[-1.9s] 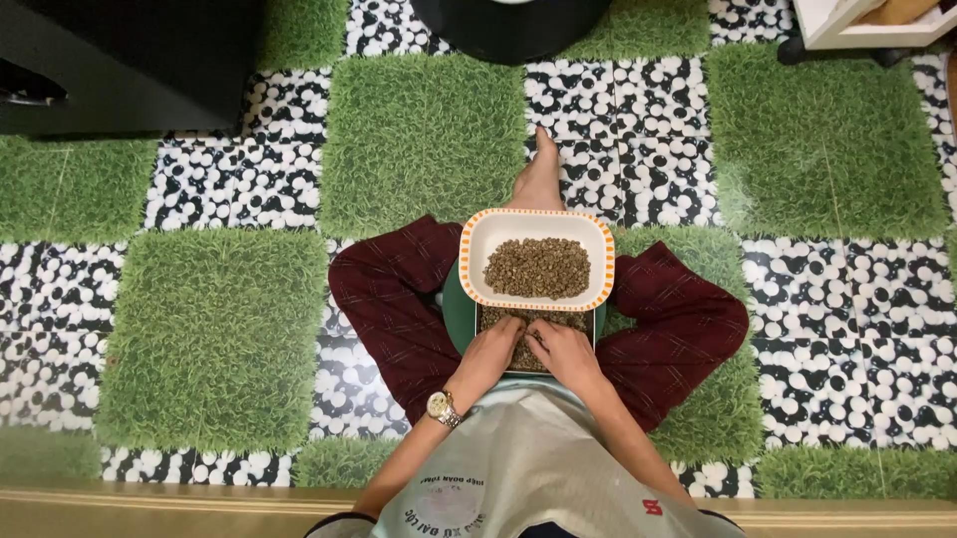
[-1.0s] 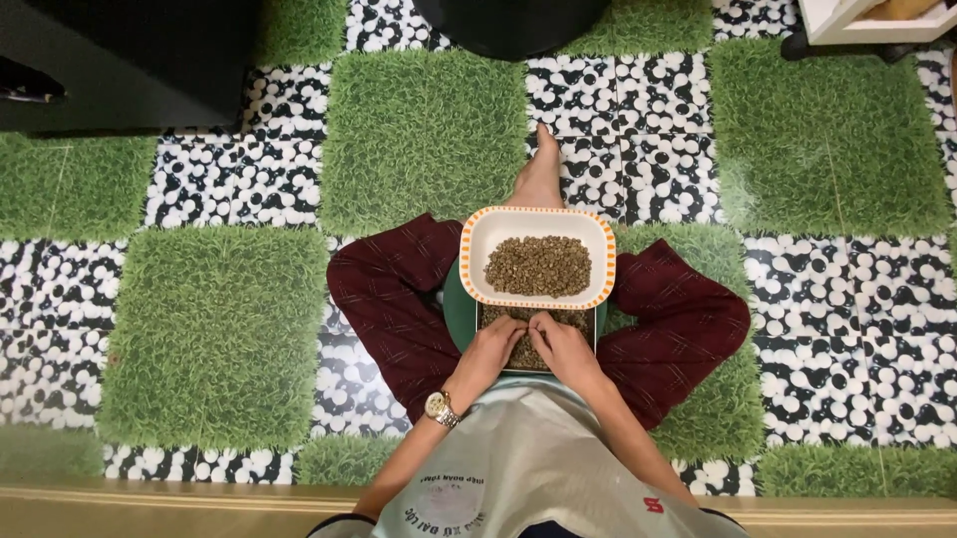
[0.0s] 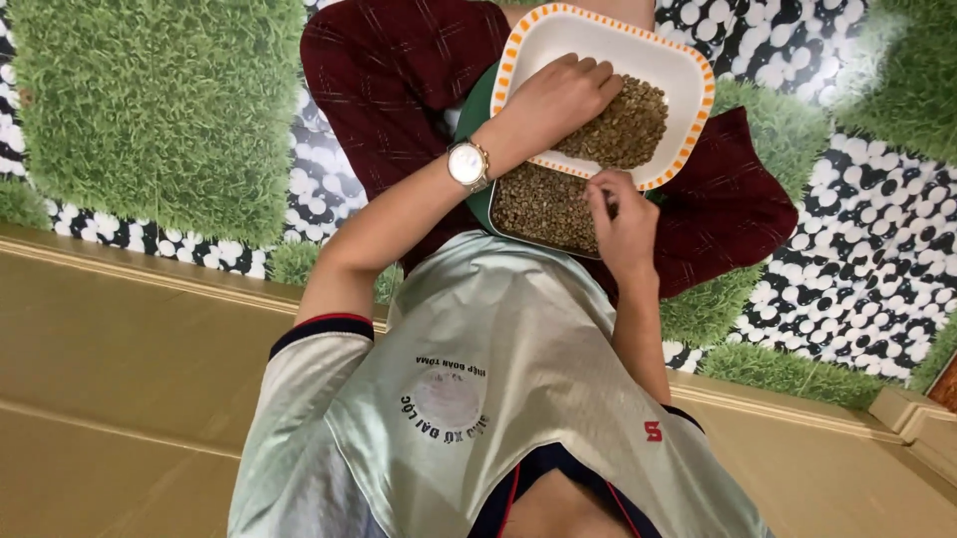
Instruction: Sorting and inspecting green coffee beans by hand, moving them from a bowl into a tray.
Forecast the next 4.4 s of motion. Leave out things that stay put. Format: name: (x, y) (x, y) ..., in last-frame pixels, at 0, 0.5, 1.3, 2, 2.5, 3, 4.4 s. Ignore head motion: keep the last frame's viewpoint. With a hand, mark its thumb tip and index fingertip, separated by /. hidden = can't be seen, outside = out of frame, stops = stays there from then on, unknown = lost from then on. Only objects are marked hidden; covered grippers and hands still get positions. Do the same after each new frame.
pinch of green coffee beans: (597, 184) (625, 128) (622, 127) (622, 129) hidden hidden hidden
left hand: (596, 95)/(599, 87) (577, 219)/(572, 218) (570, 221)/(563, 215) (573, 217)/(567, 211) (570, 216)/(567, 210) (560, 208)/(555, 180) (561, 195)/(571, 183)
right hand: (592, 192)/(596, 180) (621, 133)/(622, 128) (625, 133)/(625, 114) (618, 141)/(624, 116) (619, 156)/(626, 148) (578, 228)/(588, 204) (574, 201)/(572, 188)

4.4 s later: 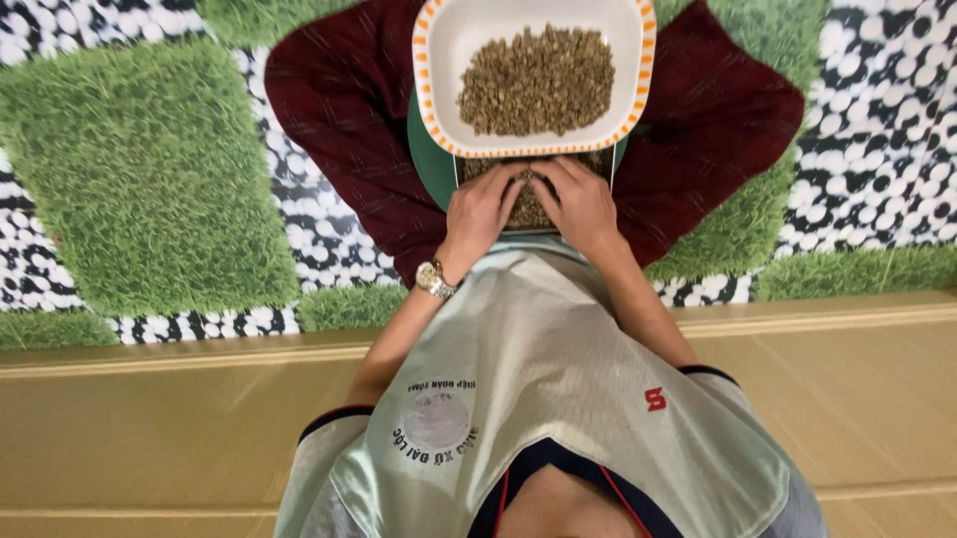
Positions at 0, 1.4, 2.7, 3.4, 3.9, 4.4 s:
left hand: (520, 178)/(526, 164) (507, 170)/(508, 173) (521, 175)/(512, 179) (512, 83)/(505, 87) (511, 188)/(504, 184) (499, 180)/(502, 166)
right hand: (538, 180)/(533, 167) (537, 168)/(530, 160) (553, 101)/(563, 104) (531, 182)/(526, 176) (521, 193)/(526, 155) (522, 185)/(520, 170)

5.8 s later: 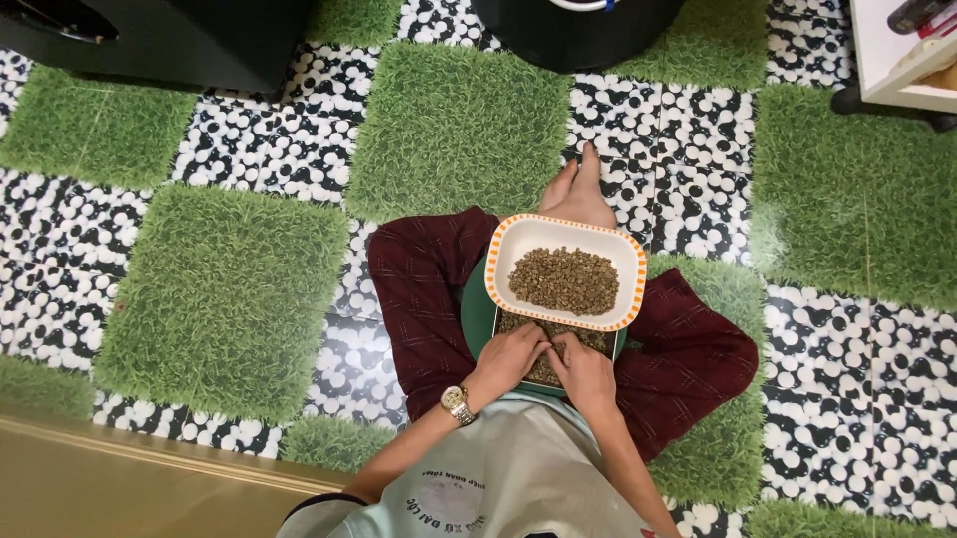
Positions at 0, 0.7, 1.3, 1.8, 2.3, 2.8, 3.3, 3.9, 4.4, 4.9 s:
pinch of green coffee beans: hidden hidden hidden (566, 326) (592, 291) hidden hidden hidden hidden hidden
left hand: (545, 341)/(537, 345) (548, 341)/(542, 340) (545, 343)/(553, 335) (552, 312)/(554, 309) (549, 359)/(550, 351) (537, 346)/(541, 327) (543, 340)/(543, 337) (540, 338)/(544, 337) (540, 339)/(546, 336) (532, 342)/(551, 333)
right hand: (556, 350)/(561, 342) (555, 350)/(559, 345) (557, 348)/(557, 344) (567, 330)/(568, 328) (590, 298)/(595, 292) (558, 358)/(563, 341) (552, 348)/(557, 336) (555, 343)/(558, 341) stops

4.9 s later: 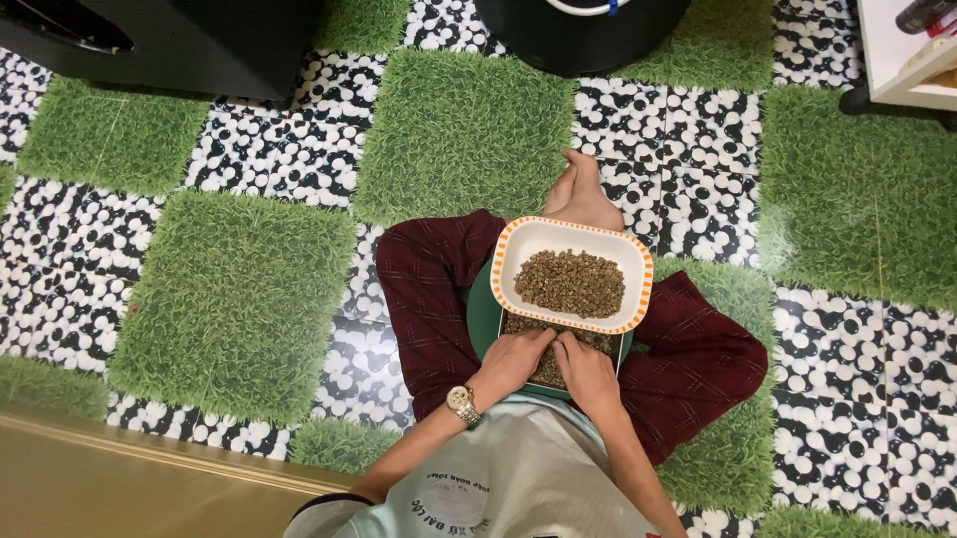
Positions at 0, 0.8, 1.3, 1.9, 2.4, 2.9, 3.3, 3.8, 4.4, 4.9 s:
left hand: (535, 344)/(553, 334) (550, 341)/(551, 349) (560, 326)/(568, 317) (555, 350)/(555, 348) (538, 352)/(544, 328) (536, 352)/(545, 338) (536, 350)/(545, 342) (530, 353)/(545, 341) (535, 357)/(548, 346) (544, 350)/(550, 348)
right hand: (561, 344)/(563, 345) (562, 345)/(565, 357) (595, 314)/(595, 319) (570, 351)/(568, 347) (564, 349)/(575, 336) (557, 348)/(560, 340) (559, 349)/(558, 345) (562, 349)/(560, 347) (563, 352)/(564, 353) (560, 352)/(560, 357)

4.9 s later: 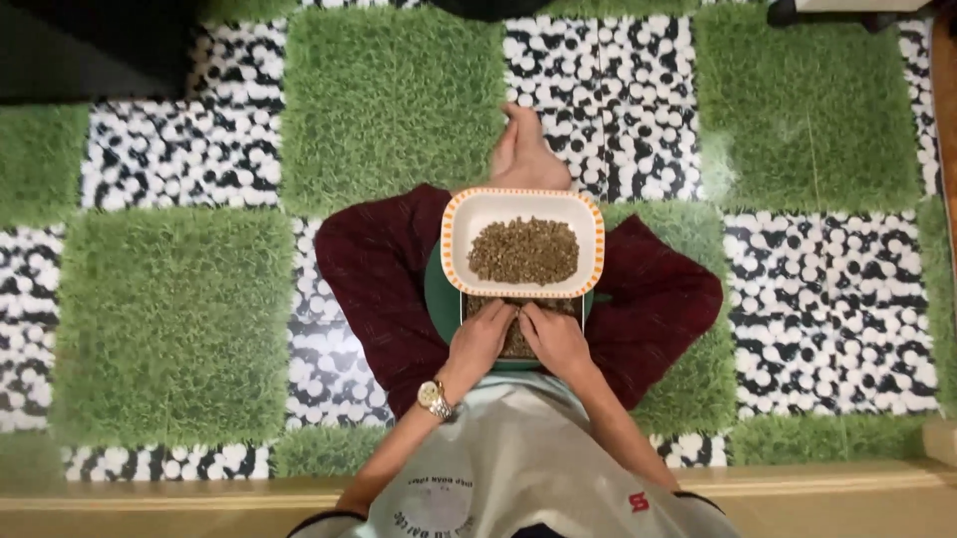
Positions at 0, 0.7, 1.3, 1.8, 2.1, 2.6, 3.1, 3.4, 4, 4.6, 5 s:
left hand: (508, 317)/(514, 313) (507, 317)/(516, 310) (518, 274)/(522, 265) (519, 287)/(514, 269) (524, 330)/(522, 317) (517, 319)/(513, 312) (516, 314)/(512, 316) (514, 317)/(511, 317) (516, 308)/(519, 307) (496, 265)/(509, 248) (510, 326)/(506, 307)
right hand: (525, 315)/(526, 319) (530, 307)/(528, 313) (551, 266)/(550, 276) (549, 262)/(547, 273) (543, 259)/(557, 280) (523, 316)/(532, 321) (523, 322)/(529, 306) (521, 323)/(523, 310) (537, 307)/(538, 305) (529, 327)/(531, 314) (523, 321)/(530, 296)

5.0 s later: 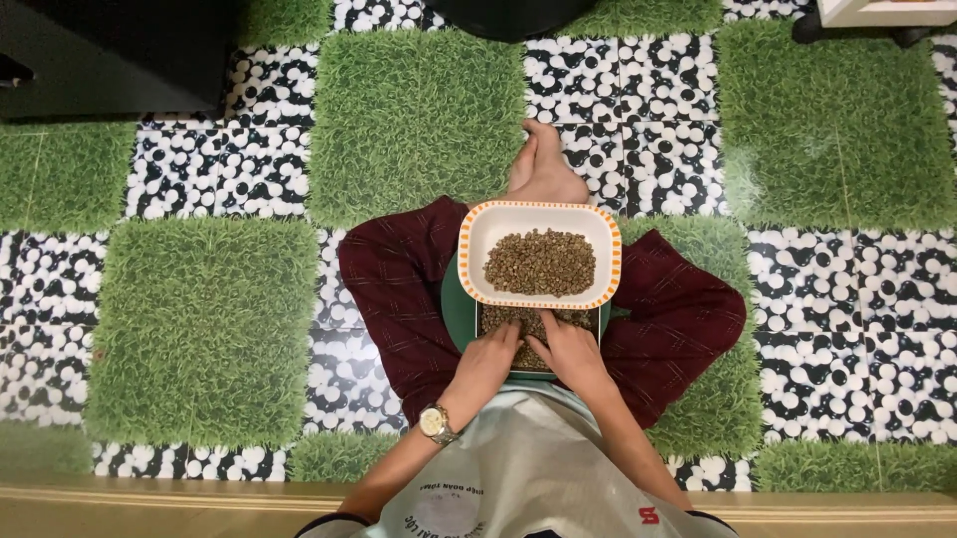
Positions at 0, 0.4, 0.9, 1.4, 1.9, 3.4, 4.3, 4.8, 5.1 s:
left hand: (522, 340)/(518, 321) (521, 330)/(521, 318) (516, 329)/(519, 322) (521, 325)/(523, 320) (520, 323)/(528, 316) (519, 328)/(522, 320) (519, 330)/(520, 333) (521, 340)/(521, 347) (528, 313)/(539, 313)
right hand: (536, 335)/(542, 310) (534, 330)/(535, 319) (532, 329)/(534, 325) (533, 329)/(534, 325) (534, 325)/(534, 324) (530, 332)/(536, 333) (529, 333)/(536, 337) (524, 345)/(536, 361) (538, 315)/(547, 330)

